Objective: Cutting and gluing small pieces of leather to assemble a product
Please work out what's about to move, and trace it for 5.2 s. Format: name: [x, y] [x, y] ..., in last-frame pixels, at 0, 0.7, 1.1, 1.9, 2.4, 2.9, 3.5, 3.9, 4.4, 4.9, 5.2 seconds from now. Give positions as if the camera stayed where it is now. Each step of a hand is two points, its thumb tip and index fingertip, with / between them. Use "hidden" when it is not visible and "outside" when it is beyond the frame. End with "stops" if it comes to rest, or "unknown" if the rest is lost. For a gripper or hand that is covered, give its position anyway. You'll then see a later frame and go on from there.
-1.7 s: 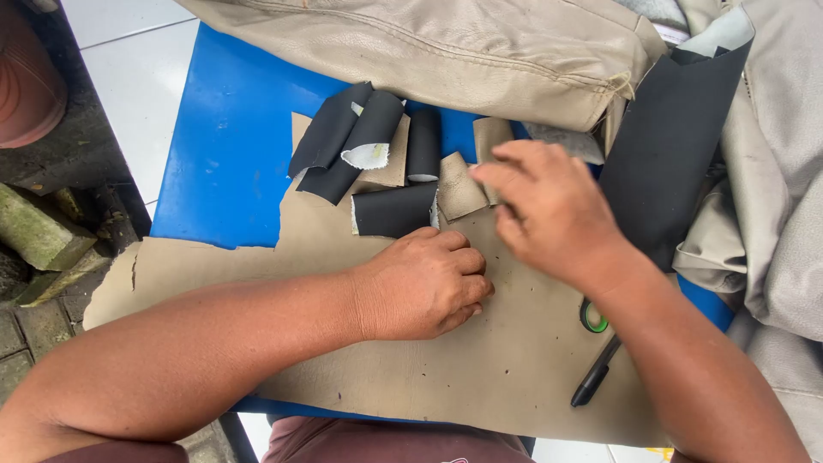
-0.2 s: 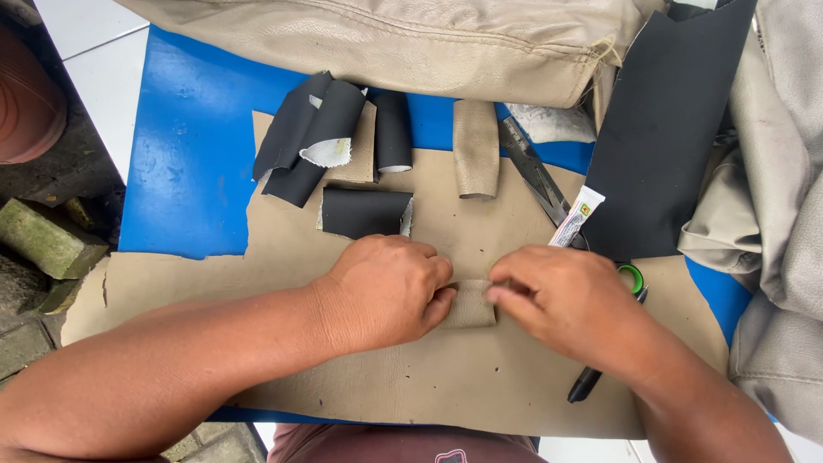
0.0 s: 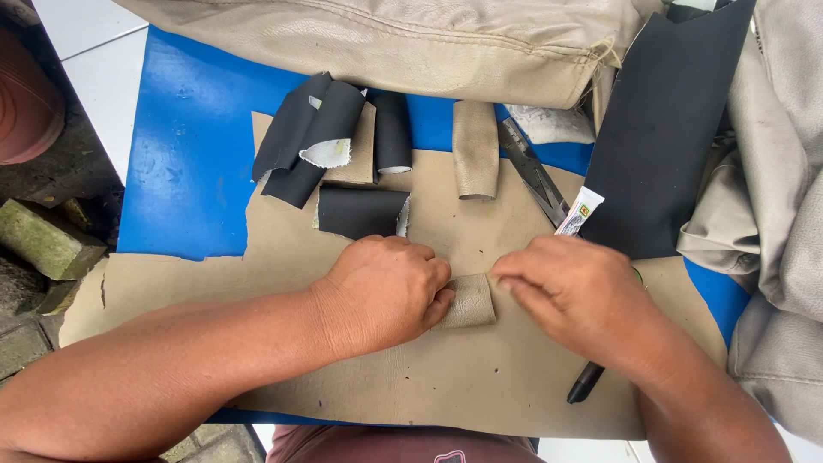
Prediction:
small folded tan leather piece: [469, 301] [478, 306] [467, 307] [475, 293] [504, 173] [485, 152] stops
stained tan leather piece: [359, 150] [359, 150] [359, 150] [359, 150] [359, 150] [359, 150] [352, 151] [477, 181] [476, 251] [508, 294] [473, 325]
left hand: [440, 292]/[421, 291] [454, 327]/[445, 306] [446, 322]/[446, 296] [470, 299]/[438, 294] [465, 302]/[454, 286] [459, 312]/[449, 297] [462, 317]/[452, 298] [463, 305]/[461, 287] [463, 252]/[457, 257] [454, 333]/[433, 324] [474, 308]/[467, 295]
right hand: [506, 281]/[493, 278] [488, 300]/[497, 306] [472, 319]/[488, 298] [488, 294]/[473, 269] [527, 192]/[535, 178] [515, 182]/[502, 164] [364, 158]/[370, 168] [512, 174]/[511, 158] [499, 256]/[498, 245] [537, 244]/[525, 227] [496, 286]/[471, 263]

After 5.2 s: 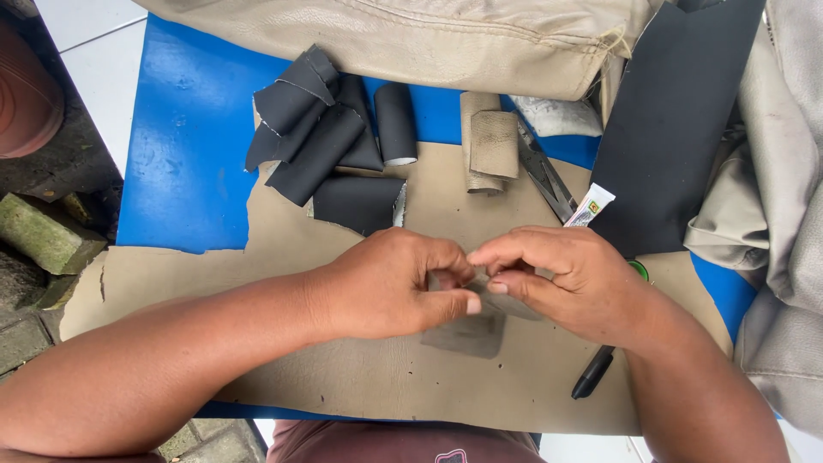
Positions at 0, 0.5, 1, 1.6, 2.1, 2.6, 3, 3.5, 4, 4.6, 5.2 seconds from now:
stained tan leather piece: [473, 322] [491, 277] [471, 286] [472, 271] [468, 279] [461, 285] [461, 285] [470, 277] [469, 271] [471, 240] [463, 245]
white glue tube: [589, 207] [589, 207] [559, 243] [575, 194] [492, 241] [473, 246] [470, 244] [494, 233] [549, 205] [557, 179] [557, 179]
left hand: [474, 305]/[467, 292] [462, 248]/[451, 257] [455, 273]/[458, 243] [444, 283]/[445, 242] [443, 275]/[441, 233] [442, 276]/[445, 228] [440, 276]/[439, 231] [443, 278]/[442, 228] [439, 262]/[428, 227] [459, 237]/[453, 202] [458, 291]/[436, 248]
right hand: [497, 283]/[472, 259] [507, 281]/[488, 210] [556, 227]/[547, 195] [565, 213]/[589, 138] [476, 250]/[483, 227] [459, 252]/[459, 235] [461, 249]/[457, 233] [486, 240]/[479, 225] [541, 216]/[563, 147] [500, 258]/[523, 263] [496, 269]/[483, 232]

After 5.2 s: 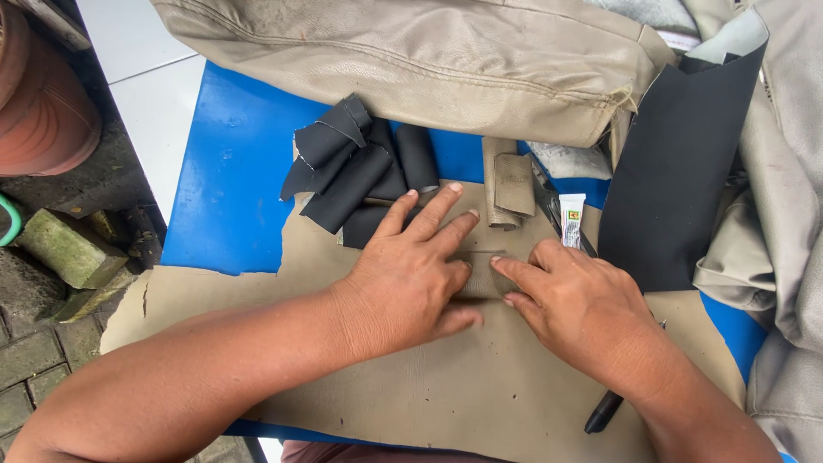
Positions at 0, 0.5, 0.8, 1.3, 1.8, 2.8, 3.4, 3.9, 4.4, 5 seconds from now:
stained tan leather piece: [482, 275] [499, 273] [490, 283] [500, 285] [509, 268] [503, 298] [514, 180] [519, 184] [525, 188] [525, 188]
black leather piece: [390, 166] [390, 166] [390, 166] [390, 166] [390, 166] [390, 166] [390, 166] [390, 166] [393, 167] [521, 263]
left hand: [477, 319]/[457, 277] [477, 301]/[491, 265] [484, 296]/[481, 275] [485, 285]/[469, 286] [474, 255]/[478, 295] [498, 286]/[489, 286] [487, 363]/[456, 367] [483, 357]/[465, 343] [485, 355]/[466, 343] [497, 311]/[507, 254]
right hand: [513, 299]/[501, 263] [528, 279]/[516, 246] [503, 290]/[502, 292] [494, 298]/[490, 276] [546, 254]/[538, 262] [510, 290]/[512, 282] [507, 234]/[513, 195] [439, 190]/[411, 168] [388, 183]/[386, 140] [548, 247]/[544, 211]

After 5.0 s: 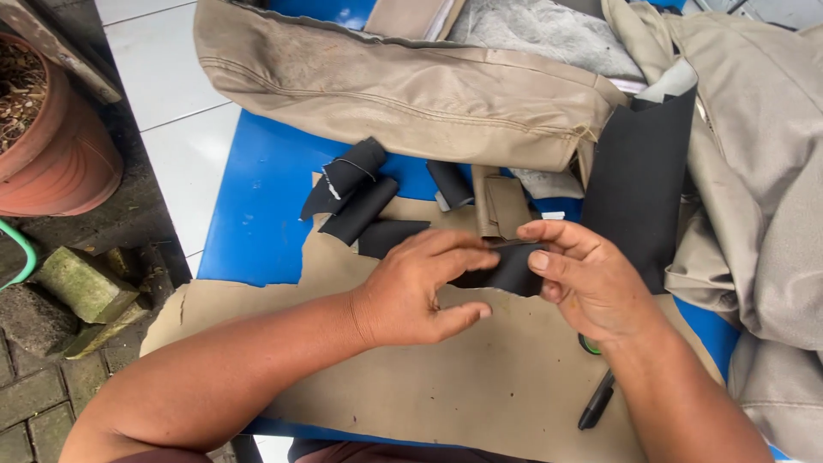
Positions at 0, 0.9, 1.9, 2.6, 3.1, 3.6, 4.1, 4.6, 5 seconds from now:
white glue tube: [553, 217] [553, 217] [507, 264] [510, 252] [501, 259] [550, 241] [540, 236] stops
black leather piece: [507, 269] [468, 302] [466, 315] [469, 312] [467, 312] [469, 310] [468, 313] [456, 333] [462, 333]
left hand: [488, 308]/[493, 259] [453, 300]/[468, 249] [457, 314]/[449, 280] [457, 313]/[447, 280] [457, 314]/[447, 281] [457, 314]/[460, 262] [455, 313]/[470, 247] [453, 322]/[465, 264] [444, 317]/[443, 317]
right hand: [530, 256]/[525, 227] [563, 252]/[559, 237] [490, 268]/[481, 264] [499, 261]/[488, 252] [488, 270]/[475, 260] [544, 264]/[553, 213] [487, 268]/[479, 257] [472, 331]/[467, 329] [500, 357]/[471, 334]

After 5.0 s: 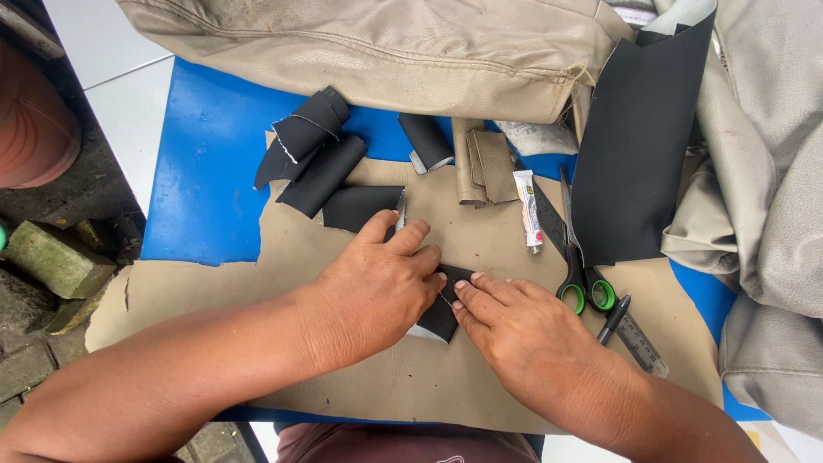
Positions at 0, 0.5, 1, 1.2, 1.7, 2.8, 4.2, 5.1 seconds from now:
black leather piece: [445, 304] [446, 303] [459, 275] [443, 285] [447, 292] [472, 161] stops
black leather piece with white edge: [361, 206] [361, 206] [361, 206] [361, 206] [361, 206] [395, 220] [451, 272] [454, 255]
left hand: [424, 288]/[424, 287] [424, 301]/[422, 290] [449, 289]/[422, 278] [458, 300]/[451, 282] [458, 279]/[447, 286] [378, 204]/[391, 186] [469, 276]/[458, 273] [451, 253]/[456, 197]
right hand: [485, 327]/[455, 304] [480, 320]/[458, 291] [470, 286]/[465, 255] [467, 282]/[472, 277] [468, 288]/[462, 266] [523, 173]/[531, 167] [456, 282]/[460, 275] [498, 234]/[505, 192]

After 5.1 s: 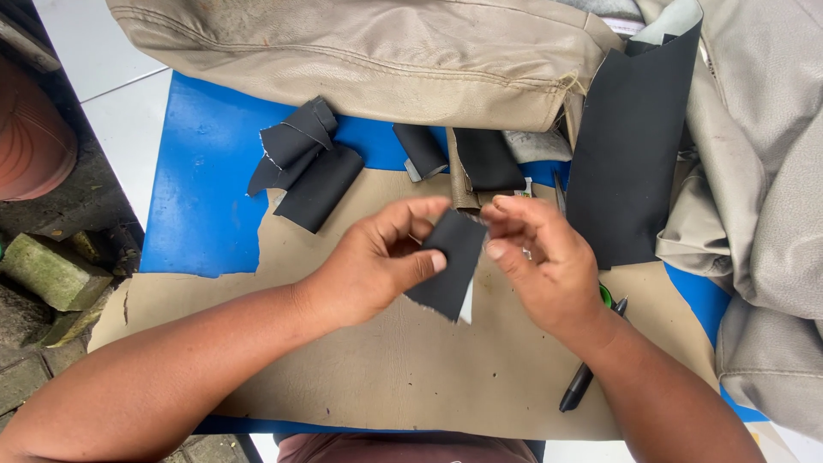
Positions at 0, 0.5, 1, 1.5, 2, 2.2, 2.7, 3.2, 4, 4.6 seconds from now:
black leather piece with white edge: [449, 264] [520, 183] [495, 164] stops
curled black leather piece with serrated edge: [298, 130] [298, 130] [335, 120] [443, 260] [459, 257] [484, 241] [483, 238] [416, 270] [429, 251] [424, 247]
left hand: [446, 261]/[449, 206] [399, 194]/[398, 145] [329, 136]/[336, 91] [433, 238]/[457, 219] [458, 265]/[440, 266] [450, 262]/[436, 267] [421, 200]/[416, 225] [419, 204]/[411, 157] [404, 286]/[397, 278] [397, 268]/[379, 268]
right hand: [491, 242]/[498, 201] [550, 200]/[546, 189] [503, 216]/[498, 201] [447, 283]/[458, 222] [437, 299]/[455, 222] [486, 259]/[480, 212] [557, 208]/[501, 191] [481, 296]/[446, 266] [465, 277]/[466, 277] [450, 266]/[447, 262]

